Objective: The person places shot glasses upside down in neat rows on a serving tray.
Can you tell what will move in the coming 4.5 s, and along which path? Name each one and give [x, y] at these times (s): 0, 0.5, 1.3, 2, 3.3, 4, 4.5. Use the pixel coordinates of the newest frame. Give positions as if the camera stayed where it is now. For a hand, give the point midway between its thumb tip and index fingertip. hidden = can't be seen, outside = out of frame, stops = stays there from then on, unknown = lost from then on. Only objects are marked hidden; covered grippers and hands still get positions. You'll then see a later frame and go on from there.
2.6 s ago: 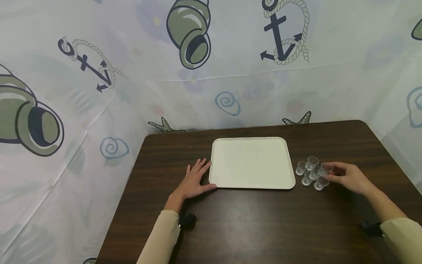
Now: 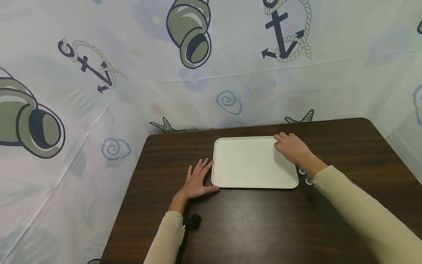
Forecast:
clear shot glass: [315, 162] [315, 162] [315, 162] [315, 162] [314, 162] [320, 155] [313, 141]
right hand: [276, 148] [273, 150] [270, 146] [311, 145] [307, 161] [312, 154] [306, 143]

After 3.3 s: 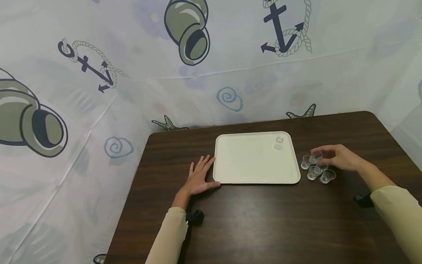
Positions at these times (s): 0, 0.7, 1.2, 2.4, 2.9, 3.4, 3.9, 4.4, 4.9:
clear shot glass: [315, 158] [322, 150] [314, 136] hidden hidden hidden hidden [268, 147] [268, 147]
right hand: [308, 157] [314, 150] [308, 138] [269, 146] [266, 150] [262, 149] [260, 145] [279, 134] [318, 147]

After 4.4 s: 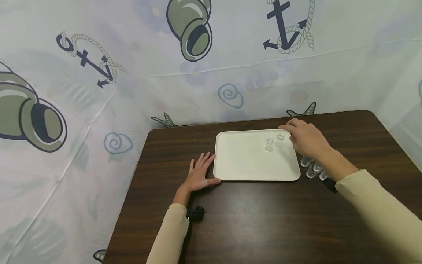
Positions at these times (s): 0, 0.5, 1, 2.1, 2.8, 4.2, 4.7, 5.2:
clear shot glass: [325, 175] [325, 175] [325, 175] [328, 174] [339, 155] [286, 148] [282, 151] [282, 151]
right hand: [279, 133] [319, 146] [324, 177] [320, 178] [331, 158] [284, 147] [279, 150] [276, 148]

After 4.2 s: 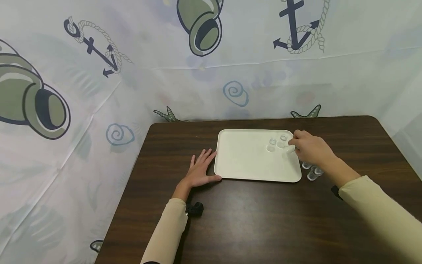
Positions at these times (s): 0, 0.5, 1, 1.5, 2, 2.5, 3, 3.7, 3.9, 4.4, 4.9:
clear shot glass: [319, 170] [319, 170] [319, 170] [319, 170] [319, 170] [319, 170] [319, 170] [322, 167] [323, 167] [325, 166] [333, 156]
right hand: [288, 147] [283, 151] [280, 149] [278, 149] [280, 146] [302, 138] [322, 156] [315, 170] [313, 169] [316, 168] [323, 157]

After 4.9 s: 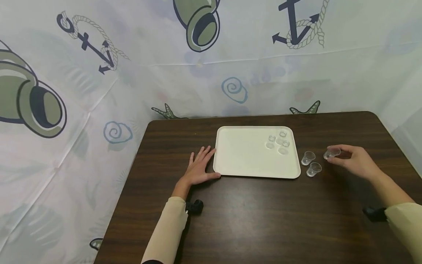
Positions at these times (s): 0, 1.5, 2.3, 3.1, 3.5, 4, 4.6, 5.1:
clear shot glass: [332, 153] [283, 152] hidden hidden hidden [274, 149] stops
right hand: [322, 153] [279, 153] [269, 151] [269, 148] [272, 147] [288, 142] [319, 150] [310, 171]

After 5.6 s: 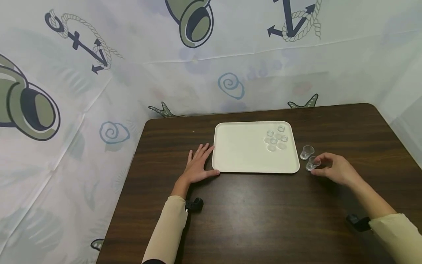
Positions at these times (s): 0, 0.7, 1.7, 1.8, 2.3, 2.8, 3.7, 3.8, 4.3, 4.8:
clear shot glass: [313, 164] [312, 164] [304, 150] [301, 145] [275, 134] [261, 138] hidden hidden hidden hidden
right hand: [306, 166] [304, 166] [295, 153] [293, 149] [270, 136] [256, 138] [254, 139] [254, 139] [253, 138] [251, 136]

